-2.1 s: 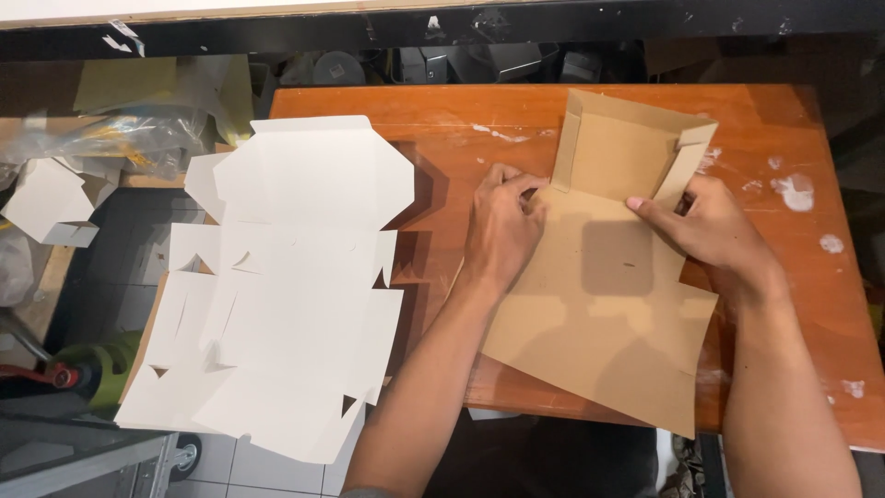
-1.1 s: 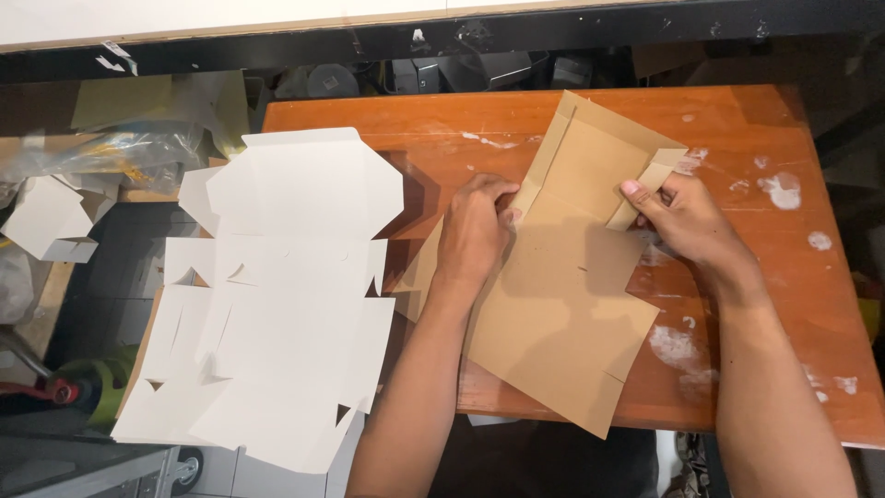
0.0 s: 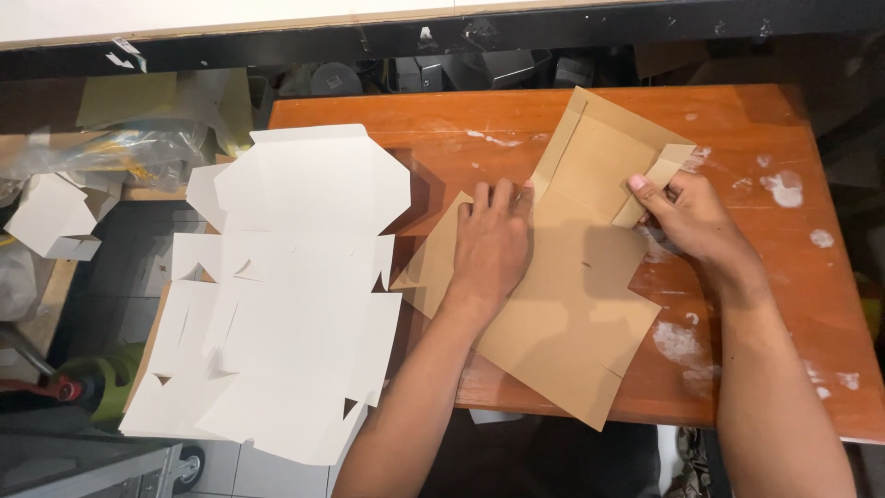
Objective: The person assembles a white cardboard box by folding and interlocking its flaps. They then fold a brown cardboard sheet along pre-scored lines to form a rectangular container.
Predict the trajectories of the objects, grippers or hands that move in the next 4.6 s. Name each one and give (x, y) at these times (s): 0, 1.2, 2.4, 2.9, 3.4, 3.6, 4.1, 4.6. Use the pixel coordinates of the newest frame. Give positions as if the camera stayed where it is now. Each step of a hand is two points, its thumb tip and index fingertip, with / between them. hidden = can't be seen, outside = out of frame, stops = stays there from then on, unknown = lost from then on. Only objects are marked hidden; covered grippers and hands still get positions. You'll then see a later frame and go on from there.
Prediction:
brown cardboard box sheet: (567, 256) (598, 248) (620, 266) (604, 272) (603, 279) stops
left hand: (514, 219)/(524, 183) (511, 198)/(517, 185) (461, 172)/(521, 155) (444, 165)/(506, 164) (495, 183)/(494, 153) (490, 180)/(491, 151) (487, 181)/(492, 155) (488, 181)/(496, 159)
right hand: (630, 177)/(643, 210) (635, 186)/(638, 163) (657, 180)/(657, 169) (594, 204)/(610, 183) (592, 204)/(587, 200) (578, 223)/(579, 215) (568, 237)/(567, 214) (594, 239)/(581, 206)

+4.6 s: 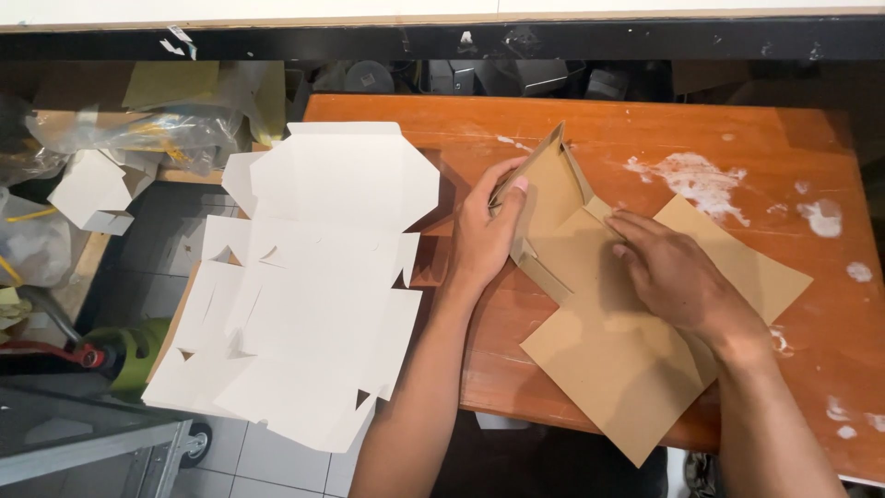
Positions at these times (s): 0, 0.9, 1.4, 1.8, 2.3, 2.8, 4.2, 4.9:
brown cardboard box sheet: (619, 290) (633, 300) (641, 302) (633, 253) (624, 252) (593, 258) (615, 242) (623, 245)
left hand: (518, 185)/(528, 164) (523, 185)/(524, 164) (563, 214)/(556, 161) (525, 191)/(531, 150) (491, 175)/(515, 172) (542, 213)/(525, 226) (523, 219)/(513, 203) (527, 193)/(529, 173)
right hand: (620, 251)/(609, 217) (643, 237)/(635, 216) (637, 232)/(632, 194) (692, 204)/(693, 202) (695, 226)/(697, 231) (648, 243)/(644, 250) (686, 232)/(721, 264) (566, 264)/(551, 243)

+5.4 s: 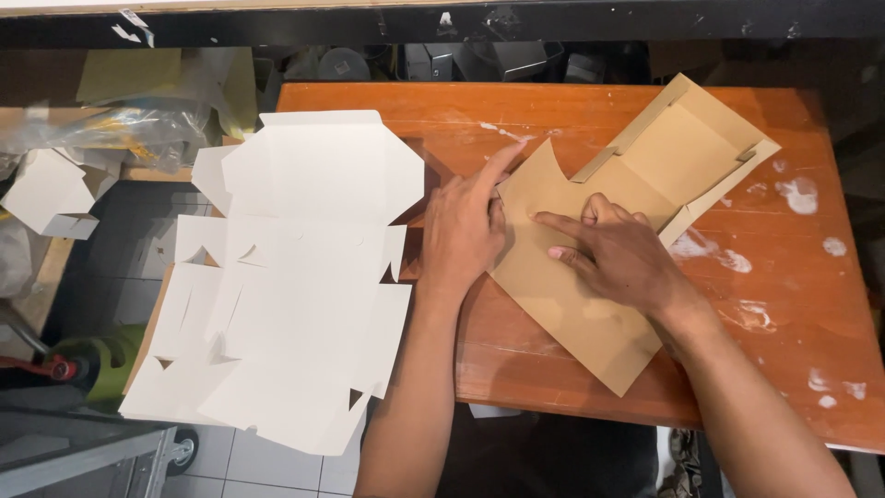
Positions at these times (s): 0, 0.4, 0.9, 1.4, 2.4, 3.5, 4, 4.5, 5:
brown cardboard box sheet: (613, 224) (613, 225) (610, 225) (614, 226) (617, 226) (609, 226) (615, 222) (636, 176) (596, 147)
left hand: (494, 206)/(521, 148) (489, 193)/(501, 158) (515, 199)/(507, 182) (542, 238)/(547, 205) (563, 248)/(565, 223) (548, 221)/(538, 230) (564, 232)/(544, 232) (562, 203)/(544, 212) (536, 191)/(537, 175)
right hand: (552, 250)/(534, 217) (554, 252)/(537, 220) (558, 259)/(539, 231) (574, 251)/(558, 217) (585, 218)/(566, 202) (573, 237)/(556, 216) (620, 205)/(598, 206) outside/(883, 189) (723, 197)/(702, 175)

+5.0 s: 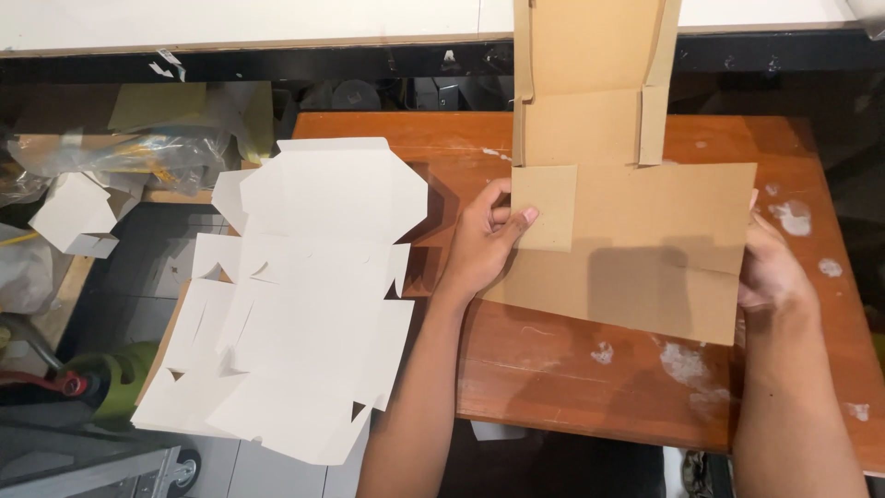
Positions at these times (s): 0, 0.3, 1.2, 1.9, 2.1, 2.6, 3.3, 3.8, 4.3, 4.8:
brown cardboard box sheet: (592, 169) (595, 178) (589, 184) (601, 195) (599, 191) (572, 194) (568, 225) stops
left hand: (534, 209)/(536, 194) (540, 217)/(542, 205) (531, 207)/(514, 227) (548, 221)/(515, 235) (545, 218)/(517, 234) (523, 221)/(513, 238) (547, 252)/(554, 259) (586, 259)/(567, 270) stops
right hand: (716, 217)/(696, 196) (665, 239)/(650, 208) (645, 206)/(675, 244) (656, 196)/(671, 237) (659, 193)/(649, 211) (692, 214)/(661, 208) (643, 256)/(622, 259) (631, 262)/(607, 261) (616, 296)/(644, 267) (610, 293)/(644, 262)

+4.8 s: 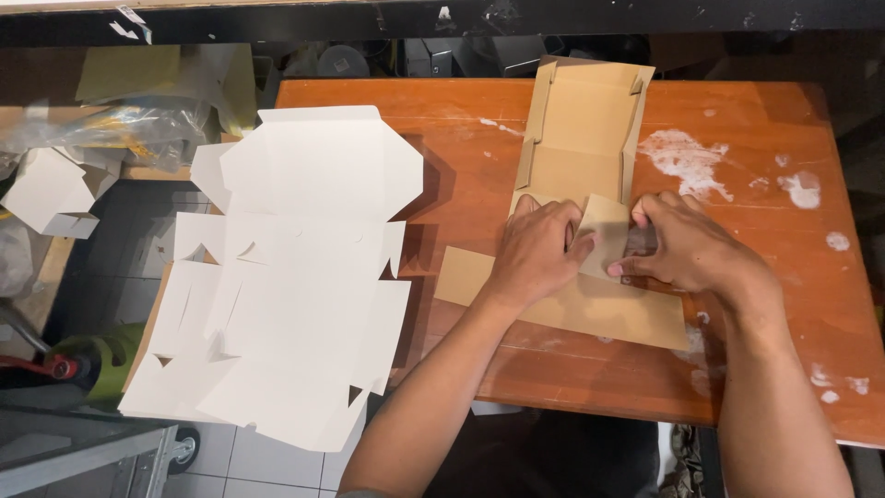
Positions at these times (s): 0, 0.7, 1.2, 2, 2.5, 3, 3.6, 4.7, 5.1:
brown cardboard box sheet: (573, 202) (573, 204) (575, 206) (577, 206) (581, 213) (579, 208) (582, 210) (588, 211) (597, 227)
left hand: (593, 238)/(567, 244) (588, 231)/(571, 244) (580, 233)/(569, 241) (580, 229)/(571, 234) (580, 229)/(583, 215) (607, 296)/(603, 291) (635, 307)/(625, 270) (546, 213)/(524, 180) (554, 241)/(528, 199)
right hand: (612, 273)/(648, 241) (619, 252)/(649, 233) (608, 277)/(647, 241) (612, 254)/(652, 228) (614, 234)/(662, 222) (622, 226)/(670, 221) (640, 250)/(657, 230) (641, 242)/(649, 229) (657, 250)/(654, 231)

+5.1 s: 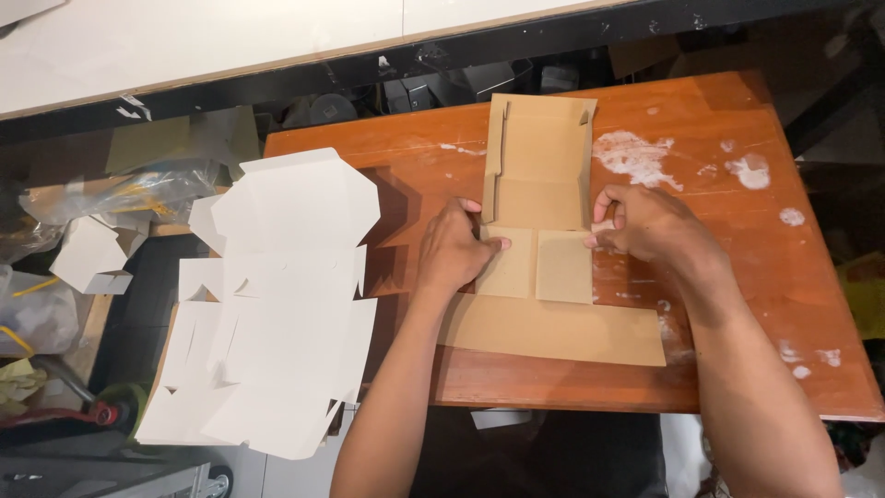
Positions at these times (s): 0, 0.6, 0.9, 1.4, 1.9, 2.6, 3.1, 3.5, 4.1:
brown cardboard box sheet: (542, 230) (537, 200) (543, 166) (544, 195) (535, 176) (531, 184) (546, 258) (539, 273) (543, 289)
left hand: (501, 247)/(476, 212) (500, 212)/(494, 175) (510, 178)/(497, 130) (491, 194)/(492, 170) (474, 190)/(495, 162) (472, 179)/(489, 166) (480, 206)/(508, 189) (495, 207)/(516, 206) (506, 230)/(516, 217)
right hand: (602, 245)/(600, 227) (583, 222)/(597, 228) (583, 181)/(575, 152) (582, 191)/(594, 199) (573, 184)/(560, 148) (579, 183)/(564, 160) (584, 185)/(567, 184) (568, 203)/(553, 199) (554, 209)/(543, 221)

